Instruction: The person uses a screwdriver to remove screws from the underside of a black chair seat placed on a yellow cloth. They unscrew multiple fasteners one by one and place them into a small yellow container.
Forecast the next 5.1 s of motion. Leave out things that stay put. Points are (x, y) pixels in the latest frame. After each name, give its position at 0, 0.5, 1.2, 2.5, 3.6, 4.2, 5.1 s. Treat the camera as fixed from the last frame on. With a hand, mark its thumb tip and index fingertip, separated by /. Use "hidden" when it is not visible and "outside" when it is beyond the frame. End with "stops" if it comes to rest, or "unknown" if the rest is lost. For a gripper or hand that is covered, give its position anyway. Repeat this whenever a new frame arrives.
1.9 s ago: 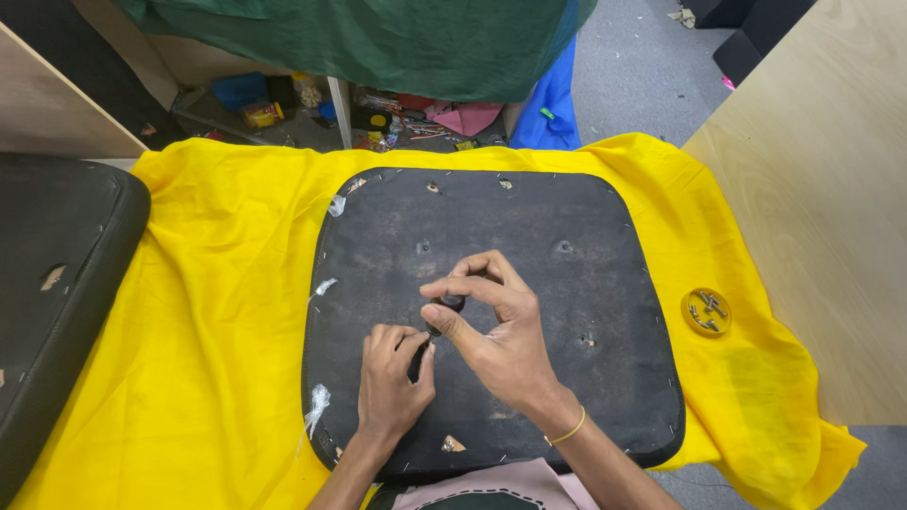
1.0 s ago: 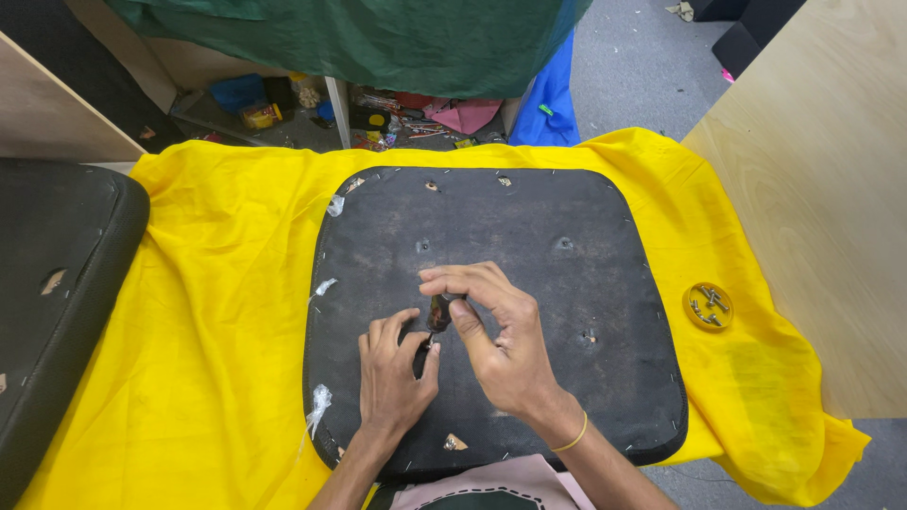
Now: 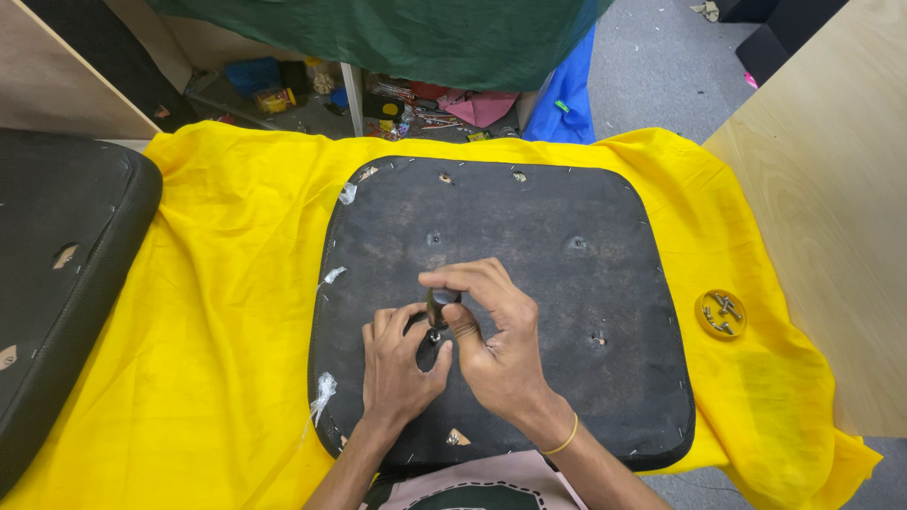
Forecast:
right hand: (438, 305)/(427, 284) (431, 319)/(427, 286) (442, 308)/(416, 291) (423, 326)/(422, 296) (435, 316)/(433, 282) (440, 313)/(418, 295) (426, 325)/(419, 299)

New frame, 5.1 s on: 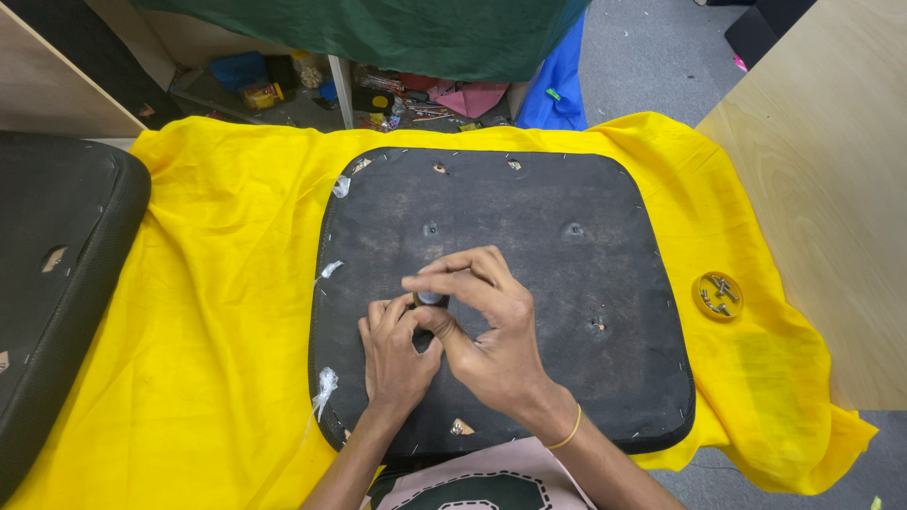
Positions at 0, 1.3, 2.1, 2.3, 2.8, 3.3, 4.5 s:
left hand: (440, 331)/(429, 315) (441, 337)/(434, 322) (430, 331)/(429, 334) (429, 333)/(431, 332) (442, 330)/(437, 323) stops
right hand: (418, 314)/(410, 288) (421, 319)/(420, 275) (418, 316)/(418, 266) (425, 323)/(420, 270) (414, 319)/(425, 257) (416, 317)/(432, 260) (430, 318)/(423, 267)

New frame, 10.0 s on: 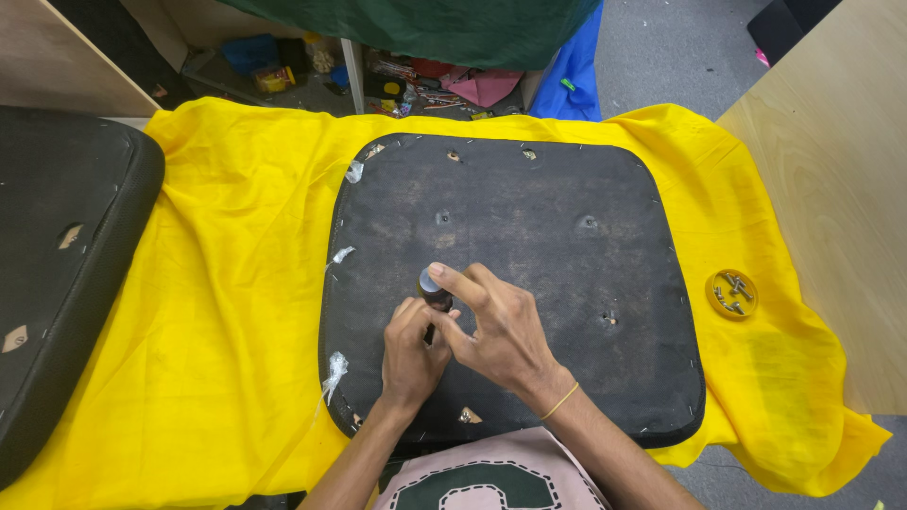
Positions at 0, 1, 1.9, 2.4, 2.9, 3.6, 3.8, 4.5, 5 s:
dark-handled screwdriver with a metal cap: (437, 293) (451, 285) (455, 284) (456, 279) (448, 287) (448, 285) (448, 289) (445, 292) (453, 284)
left hand: (457, 316)/(445, 320) (448, 321)/(443, 317) (440, 321)/(443, 315) (444, 322)/(446, 314) (448, 316)/(444, 309) (452, 316)/(438, 307) (438, 320)/(439, 314) stops
right hand: (432, 313)/(437, 257) (444, 313)/(452, 252) (445, 314)/(457, 251) (447, 310)/(457, 242) (438, 312)/(447, 250) (447, 312)/(452, 251) (435, 312)/(448, 254) (442, 313)/(445, 261) (443, 307)/(448, 251)

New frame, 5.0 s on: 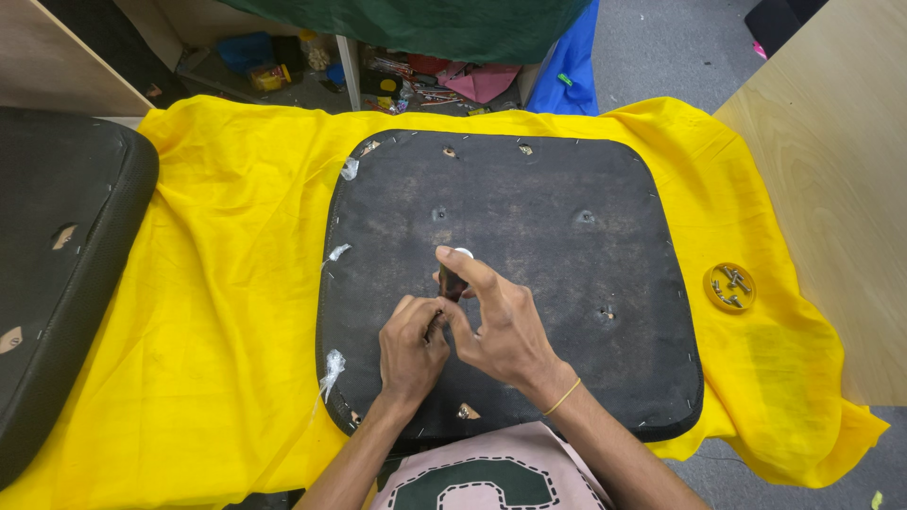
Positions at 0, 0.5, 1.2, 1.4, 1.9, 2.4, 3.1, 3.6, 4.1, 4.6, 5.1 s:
right hand: (442, 305)/(446, 249) (440, 303)/(446, 242) (441, 308)/(443, 244) (445, 306)/(445, 245) (443, 301)/(445, 242) (440, 300)/(442, 242) (449, 310)/(449, 246) (438, 310)/(439, 246) (666, 299)/(671, 255) (748, 370)/(795, 363) (742, 358)/(790, 363)

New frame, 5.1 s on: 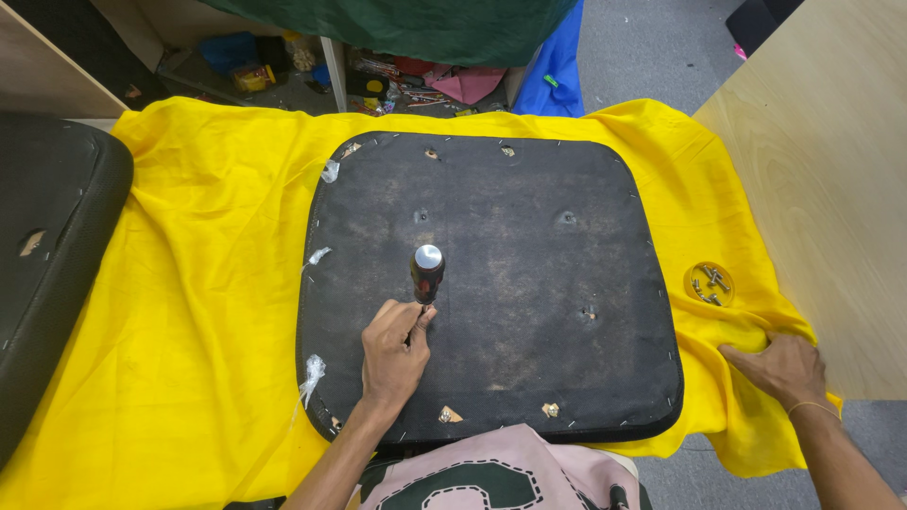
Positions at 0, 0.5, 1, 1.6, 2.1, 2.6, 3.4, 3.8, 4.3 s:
dark-handled screwdriver with a metal cap: (427, 276) (437, 280) (443, 282) (437, 291) (435, 299) (438, 276) (424, 284) (432, 304) (415, 294)
right hand: (722, 350)/(768, 353) (725, 349)/(768, 345) (724, 349)/(766, 343) (434, 310)/(413, 249) (422, 317)/(420, 262) (418, 293)/(428, 237) (421, 306)/(417, 255) (407, 302)/(426, 264) (424, 310)/(402, 260)

